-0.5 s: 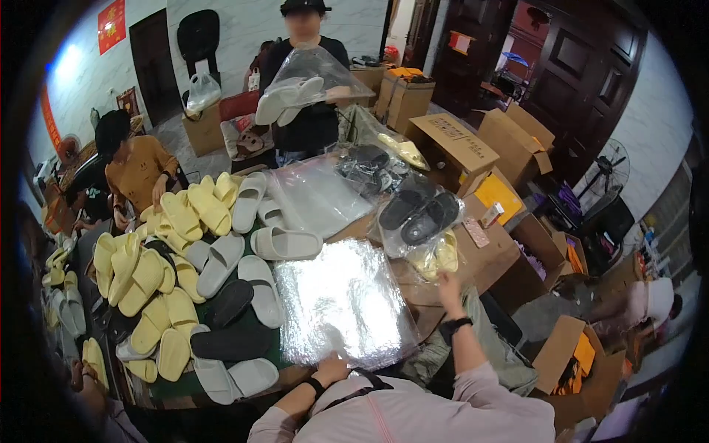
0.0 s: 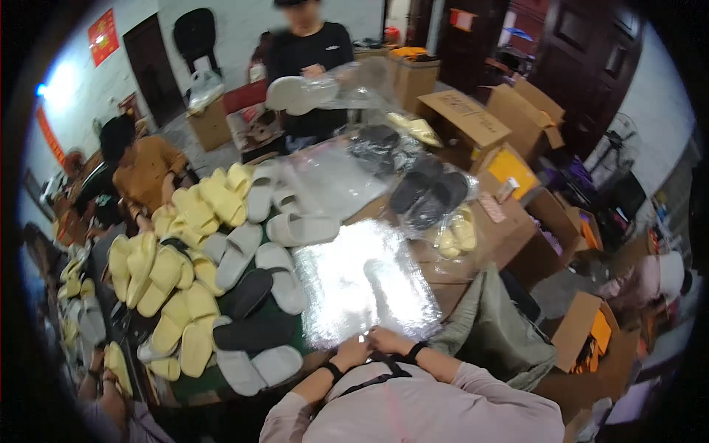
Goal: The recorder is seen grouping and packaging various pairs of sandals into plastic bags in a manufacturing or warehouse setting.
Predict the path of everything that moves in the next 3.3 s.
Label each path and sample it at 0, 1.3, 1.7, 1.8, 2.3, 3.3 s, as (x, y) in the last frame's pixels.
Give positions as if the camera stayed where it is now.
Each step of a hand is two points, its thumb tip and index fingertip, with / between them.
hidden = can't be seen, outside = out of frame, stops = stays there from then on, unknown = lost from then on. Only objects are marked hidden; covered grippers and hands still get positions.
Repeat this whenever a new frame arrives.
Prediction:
black slide sandal: (253, 334) (324, 293) (351, 303) (360, 301) (356, 306) (374, 295)
black slide sandal: (246, 293) (345, 277) (406, 292) (406, 292) (403, 290) (405, 276)
left hand: (370, 352)/(368, 343) (330, 311)/(314, 278) (347, 306)/(339, 298) (348, 312)/(335, 300) (374, 330)/(368, 313) (364, 347)/(367, 335)
right hand: (370, 342)/(366, 338) (366, 349)/(371, 327) (375, 351)/(370, 346) (376, 361)/(369, 356) (414, 310)/(410, 307) (378, 293)/(383, 282)

